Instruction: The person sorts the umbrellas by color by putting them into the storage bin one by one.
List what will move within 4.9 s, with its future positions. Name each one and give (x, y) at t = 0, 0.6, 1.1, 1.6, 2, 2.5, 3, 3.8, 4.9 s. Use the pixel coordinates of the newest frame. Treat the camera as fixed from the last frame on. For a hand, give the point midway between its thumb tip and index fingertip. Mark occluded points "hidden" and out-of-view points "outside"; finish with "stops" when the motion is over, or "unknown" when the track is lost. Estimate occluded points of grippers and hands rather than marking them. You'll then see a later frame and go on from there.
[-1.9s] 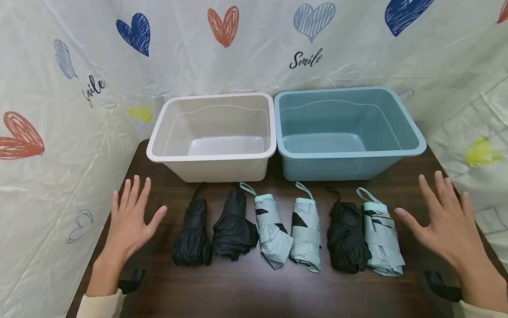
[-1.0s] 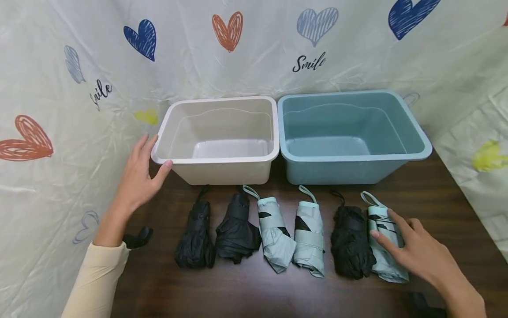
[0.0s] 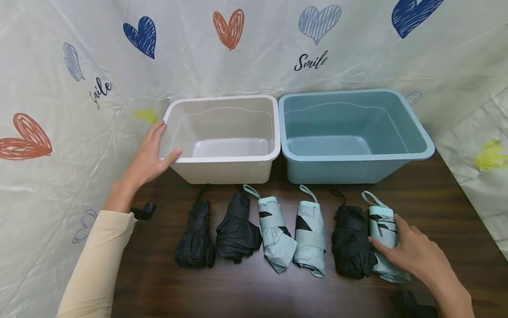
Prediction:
light blue folded umbrella: (387, 242) (388, 242) (394, 234) (396, 222) (402, 206) (403, 167) (374, 121) (331, 116) (328, 140)
right hand: (394, 227) (397, 229) (404, 219) (406, 204) (411, 188) (411, 151) (384, 105) (336, 106) (344, 130)

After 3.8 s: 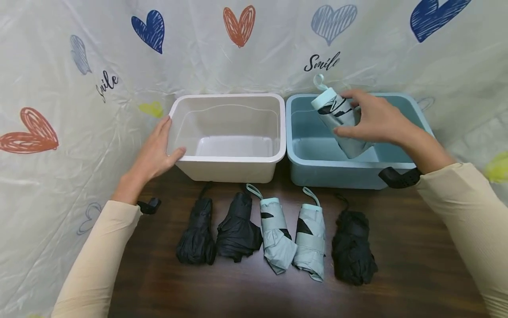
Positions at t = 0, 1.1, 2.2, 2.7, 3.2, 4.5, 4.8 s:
light blue folded umbrella: (342, 124) (341, 153) stops
right hand: (346, 110) (353, 135) (372, 198) (371, 220) (368, 223) (363, 231) (366, 228)

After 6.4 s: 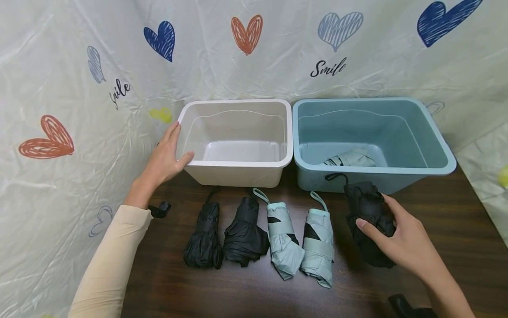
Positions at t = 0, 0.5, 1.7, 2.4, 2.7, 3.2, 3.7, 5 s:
black folded umbrella: (371, 223) (366, 207) (317, 139) (290, 116) (274, 115) (252, 119) (235, 156) (235, 156)
right hand: (375, 207) (370, 193) (321, 125) (292, 103) (276, 107) (256, 116) (261, 120) (305, 165)

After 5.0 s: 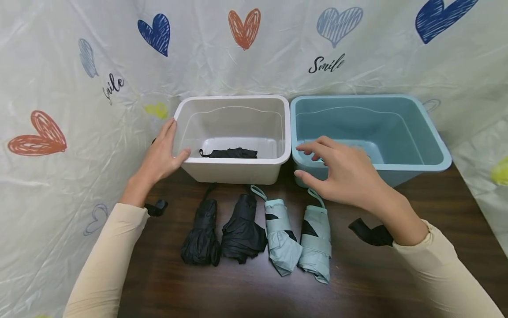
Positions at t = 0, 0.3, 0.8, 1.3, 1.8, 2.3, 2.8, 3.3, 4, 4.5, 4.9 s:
light blue folded umbrella: (315, 243) (315, 243) (315, 243) (315, 243) (315, 243) (314, 243) (315, 242) (316, 244) (318, 244) (320, 241) (323, 236)
right hand: (304, 163) (312, 179) (323, 198) (330, 213) (325, 223) (322, 229) (320, 232) (322, 234) (324, 234) (326, 229) (327, 225)

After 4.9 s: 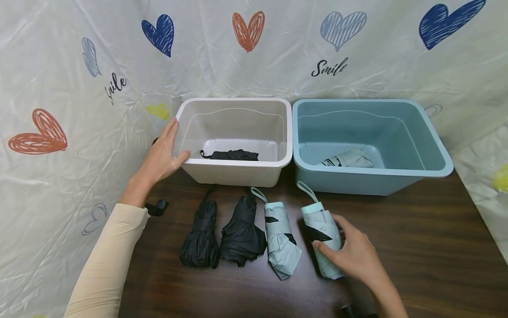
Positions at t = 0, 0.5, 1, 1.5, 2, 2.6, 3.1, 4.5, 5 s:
light blue folded umbrella: (324, 240) (328, 233) (331, 225) (336, 211) (345, 182) (350, 144) (351, 127) (329, 142) (329, 142)
right hand: (328, 228) (332, 222) (334, 215) (339, 202) (350, 179) (357, 145) (360, 130) (368, 128) (383, 136)

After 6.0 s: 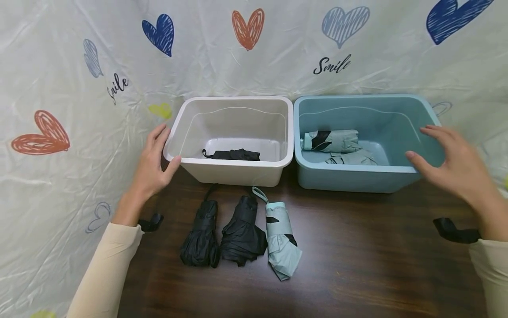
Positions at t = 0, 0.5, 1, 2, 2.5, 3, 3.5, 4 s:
left hand: (180, 142) (165, 168) (188, 203) (208, 224) (212, 228) stops
right hand: (424, 140) (430, 140) (436, 139) (439, 140) stops

